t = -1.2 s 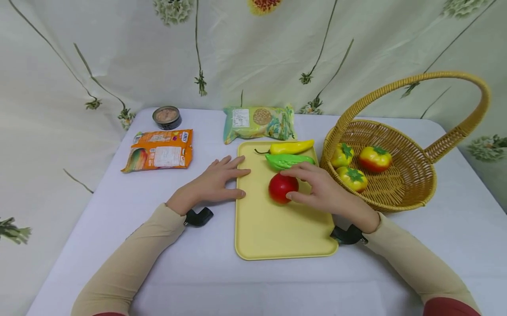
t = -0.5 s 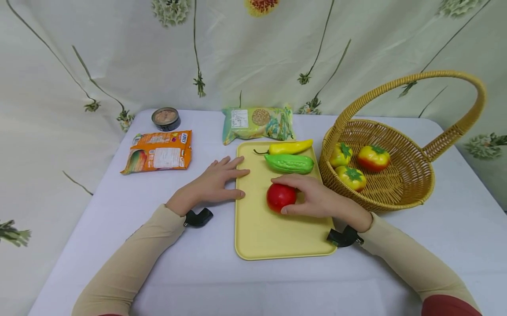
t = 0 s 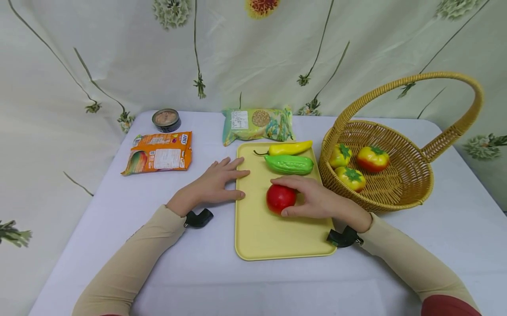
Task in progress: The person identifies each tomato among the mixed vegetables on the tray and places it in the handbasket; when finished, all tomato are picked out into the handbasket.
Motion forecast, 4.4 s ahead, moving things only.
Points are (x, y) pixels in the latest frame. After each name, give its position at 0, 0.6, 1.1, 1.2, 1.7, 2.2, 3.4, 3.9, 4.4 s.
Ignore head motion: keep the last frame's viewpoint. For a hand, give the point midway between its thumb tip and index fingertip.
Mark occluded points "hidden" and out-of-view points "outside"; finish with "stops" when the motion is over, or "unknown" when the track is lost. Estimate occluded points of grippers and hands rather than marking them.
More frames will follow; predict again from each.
red tomato: (281, 198) (291, 195) (352, 177) (362, 175) (380, 169) (380, 170) (376, 171) stops
right hand: (267, 197) (278, 194) (338, 178) (348, 175) (368, 166) (369, 166) (360, 168) stops

